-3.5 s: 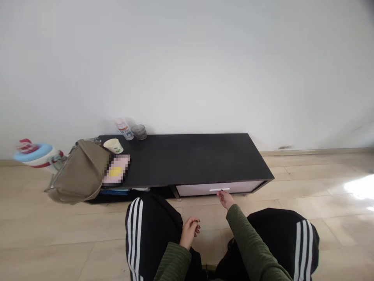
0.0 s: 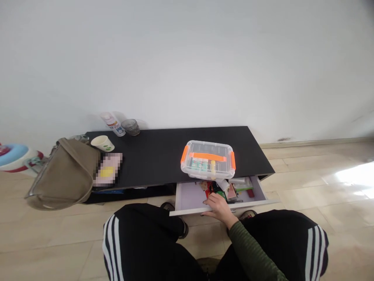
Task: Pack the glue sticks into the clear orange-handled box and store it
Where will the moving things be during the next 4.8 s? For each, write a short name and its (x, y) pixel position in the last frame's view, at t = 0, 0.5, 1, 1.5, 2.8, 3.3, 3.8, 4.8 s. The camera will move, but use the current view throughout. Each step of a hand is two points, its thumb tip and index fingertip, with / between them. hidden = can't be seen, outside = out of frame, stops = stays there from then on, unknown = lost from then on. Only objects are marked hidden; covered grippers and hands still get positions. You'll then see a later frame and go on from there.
white drawer: (221, 200) (215, 184) stops
clear box with orange latches: (208, 164) (208, 164) (208, 162) (207, 157) (202, 155) (193, 147) (189, 145) (186, 143)
clear lid with orange handle: (208, 157) (208, 157) (208, 156) (205, 152) (202, 150) (239, 136) (237, 142) (236, 143)
green and white glue stick: hidden (198, 162) (198, 162) (198, 162) (198, 162) (198, 162) (198, 162) (195, 150)
right hand: (201, 215)/(203, 205) (221, 183)/(218, 182) (229, 152)/(227, 154) (230, 145)/(224, 144) (222, 143)/(220, 135) (258, 134)/(268, 125) (251, 155)/(245, 153) unknown

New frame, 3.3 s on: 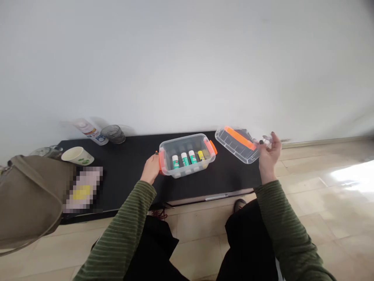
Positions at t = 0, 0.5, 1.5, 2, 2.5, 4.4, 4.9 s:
clear box with orange latches: (187, 156) (182, 155) (178, 154) (169, 153) stops
yellow glue stick: (202, 157) (202, 157) (202, 157) (202, 157) (202, 157) (175, 152) (197, 160)
green and white glue stick: (176, 164) (176, 164) (181, 165) (184, 166) (206, 176) hidden hidden
green and white glue stick: (185, 161) (185, 161) (181, 159) (180, 159) (205, 168) (221, 159) (221, 159)
green and white glue stick: (193, 158) (193, 158) (193, 158) (193, 158) (193, 158) (176, 157) (199, 168)
yellow glue stick cap: (200, 153) (200, 153) (200, 153) (200, 153) (200, 153) (172, 152) (193, 159)
white glue stick cap: (191, 153) (191, 153) (191, 153) (191, 153) (191, 153) (171, 157) (194, 167)
white glue stick cap: (175, 158) (175, 158) (175, 163) (175, 165) (199, 176) hidden hidden
white glue stick cap: (183, 155) (183, 155) (172, 157) (166, 158) (195, 168) hidden hidden
left hand: (159, 153)/(162, 160) (157, 154)/(157, 150) (181, 177)/(179, 180) (176, 167)/(170, 151) (197, 168)/(196, 164) (195, 178)/(193, 166) (190, 157)/(198, 161)
right hand: (261, 143)/(272, 132) (252, 163)/(245, 161) unknown

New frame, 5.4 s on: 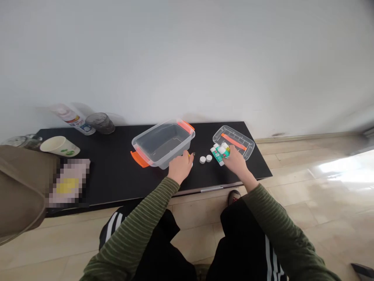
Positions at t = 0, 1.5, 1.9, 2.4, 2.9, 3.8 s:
yellow glue stick: (228, 148) (220, 153) stops
left hand: (193, 155)/(189, 158) (204, 168)/(201, 152) (204, 160)/(203, 148) (204, 170)/(206, 163) (190, 142)/(190, 167) (193, 154)/(196, 152)
right hand: (224, 158)/(225, 151) (214, 168)/(220, 149) (215, 163)/(218, 151) (221, 167)/(215, 165) (239, 144)/(237, 170) (225, 161)/(227, 161)

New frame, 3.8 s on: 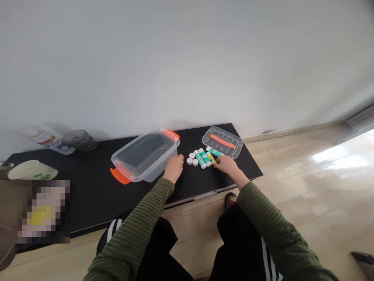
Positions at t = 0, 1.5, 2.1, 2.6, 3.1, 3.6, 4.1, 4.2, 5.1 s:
yellow glue stick: (211, 158) (198, 159) (191, 164) (184, 169) stops
green and white glue stick: (205, 158) (205, 158) (205, 158) (205, 158) (204, 156) (205, 155) (197, 157) (196, 159) (195, 162)
white glue stick cap: (189, 161) (189, 161) (189, 161) (189, 161) (190, 160) (188, 157) (185, 150) (185, 150) (186, 155)
left hand: (181, 163)/(185, 160) (186, 154)/(186, 153) (190, 159)/(188, 153) (184, 162)/(184, 157) (189, 166)/(190, 160) (190, 160)/(189, 157) (185, 149)/(185, 150) (184, 150)/(185, 150) (188, 156)/(188, 152)
right hand: (215, 165)/(217, 165) (205, 164)/(203, 159) (190, 171)/(192, 170) (212, 160)/(210, 157) (208, 162)/(209, 159) (210, 160)/(211, 160) (204, 164)/(202, 159) (203, 166)/(200, 160) (200, 170)/(198, 165)

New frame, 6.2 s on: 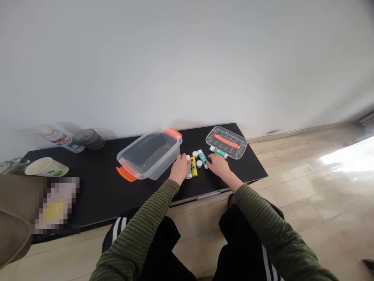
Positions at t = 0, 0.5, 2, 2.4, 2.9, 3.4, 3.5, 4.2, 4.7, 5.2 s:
green and white glue stick: (203, 158) (203, 157) (201, 159) (202, 162) (204, 161) (201, 164) (200, 167) stops
green and white glue stick: (219, 152) (219, 152) (219, 152) (219, 152) (219, 152) (219, 152) (217, 150) (215, 156) (208, 155) (206, 157)
white glue stick cap: (199, 163) (201, 163) (191, 153) (193, 155) (197, 157) stops
left hand: (190, 161)/(186, 155) (201, 168)/(202, 164) (190, 151)/(191, 148) (194, 154)/(195, 151) (192, 157)/(196, 150) (192, 154)/(196, 150) (193, 154)/(197, 149) (194, 151)/(193, 148) (191, 150)/(191, 148) (195, 152)/(195, 149)
right hand: (207, 162)/(208, 159) (206, 162)/(208, 158) (205, 164)/(202, 157) (206, 167)/(203, 164) (209, 166)/(210, 164) (202, 166)/(207, 165) (207, 159)/(210, 158) (218, 159)/(218, 156) (209, 160)/(208, 155) (205, 161)/(204, 155)

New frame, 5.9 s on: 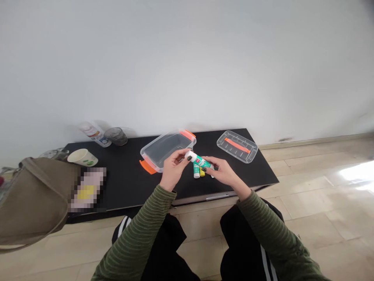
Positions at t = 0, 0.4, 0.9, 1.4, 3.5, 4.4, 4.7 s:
clear box with orange latches: (167, 151) (170, 152) (166, 171) (170, 174) (173, 174) stops
yellow glue stick: (202, 171) (202, 171) (202, 171) (202, 171) (202, 171) (202, 169) (204, 163)
green and white glue stick: (211, 167) (211, 167) (211, 167) (211, 167) (162, 190) stops
green and white glue stick: (202, 162) (191, 159) (153, 177) (155, 193) (161, 194) stops
white glue stick cap: (207, 159) (207, 159) (207, 159) (207, 159) (157, 183) stops
white glue stick cap: (190, 155) (184, 151) (146, 173) (151, 190) stops
left hand: (192, 158)/(191, 151) (149, 154)/(145, 147) (140, 182)/(141, 173) (139, 183)/(144, 176) (142, 176)/(145, 179) stops
right hand: (204, 169)/(199, 159) (195, 165)/(192, 159) (162, 183)/(164, 178) (159, 198)/(160, 193) (157, 184)/(161, 174) (204, 169)/(207, 165) (207, 168)/(209, 166)

